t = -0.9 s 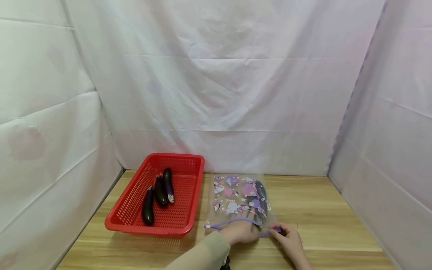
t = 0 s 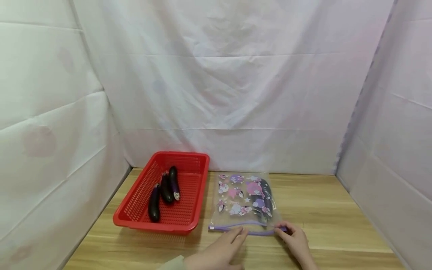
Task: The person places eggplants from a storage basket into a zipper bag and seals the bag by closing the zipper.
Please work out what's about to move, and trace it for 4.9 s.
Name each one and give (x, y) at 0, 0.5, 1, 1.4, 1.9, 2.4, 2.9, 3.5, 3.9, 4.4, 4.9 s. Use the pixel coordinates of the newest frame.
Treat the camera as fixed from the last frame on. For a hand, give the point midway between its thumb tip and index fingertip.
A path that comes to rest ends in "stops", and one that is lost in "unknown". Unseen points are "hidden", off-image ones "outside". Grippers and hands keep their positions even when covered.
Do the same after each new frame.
left hand: (247, 250) (219, 208) (188, 171) (179, 170) (175, 181) (176, 179) (177, 179) (179, 180) (180, 181) (178, 180) (175, 178)

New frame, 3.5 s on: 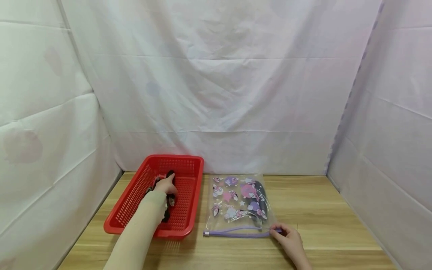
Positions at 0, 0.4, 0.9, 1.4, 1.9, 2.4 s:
dark purple eggplant: (171, 187) (171, 188) (170, 188) (166, 187) (176, 187) (192, 190)
left hand: (173, 184) (174, 185) (172, 184) (169, 183) (180, 183) (197, 187)

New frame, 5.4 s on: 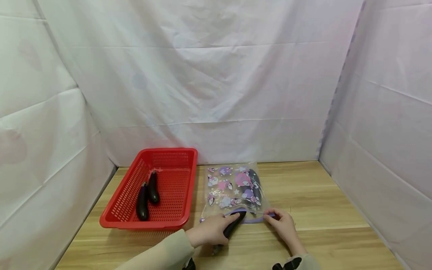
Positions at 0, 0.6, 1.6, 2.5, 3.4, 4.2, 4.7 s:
dark purple eggplant: (229, 230) (235, 217) (239, 217) (239, 193) hidden (237, 186) (237, 186)
left hand: (234, 231) (236, 223) (243, 232) (244, 206) unknown

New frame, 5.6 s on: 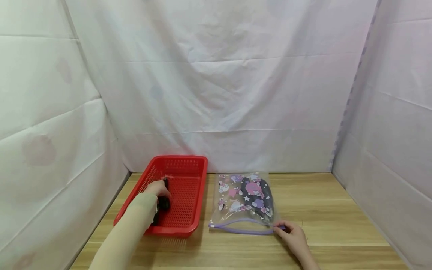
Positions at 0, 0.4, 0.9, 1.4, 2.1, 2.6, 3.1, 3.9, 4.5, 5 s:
dark purple eggplant: (165, 195) (167, 194) (168, 194) (169, 192) (171, 187) (174, 187) (181, 190) (197, 190) (208, 195) (218, 201)
left hand: (166, 197) (169, 193) (172, 191) (170, 190) (172, 186) (176, 186) (182, 189) (199, 189) (210, 192) (221, 200)

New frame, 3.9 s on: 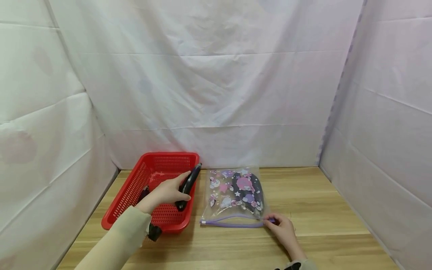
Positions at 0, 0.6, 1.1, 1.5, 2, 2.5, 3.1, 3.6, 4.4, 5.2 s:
dark purple eggplant: (188, 187) (198, 192) (209, 198) (215, 209) (224, 227) (229, 241) (225, 239) (222, 235) (224, 227) (229, 221)
left hand: (190, 186) (201, 189) (212, 197) (220, 207) (230, 228) (233, 246) (228, 245) (226, 238) (227, 232) (232, 227)

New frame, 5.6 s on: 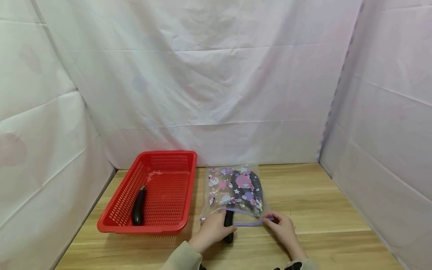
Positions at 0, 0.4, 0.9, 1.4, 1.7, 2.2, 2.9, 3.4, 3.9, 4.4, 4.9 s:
dark purple eggplant: (229, 218) (230, 219) (231, 218) (232, 214) (233, 213) (232, 205) (232, 198) stops
left hand: (232, 225) (232, 228) (233, 228) (234, 224) (234, 223) (233, 214) (235, 209) (233, 213) (231, 216) (232, 226) (232, 218)

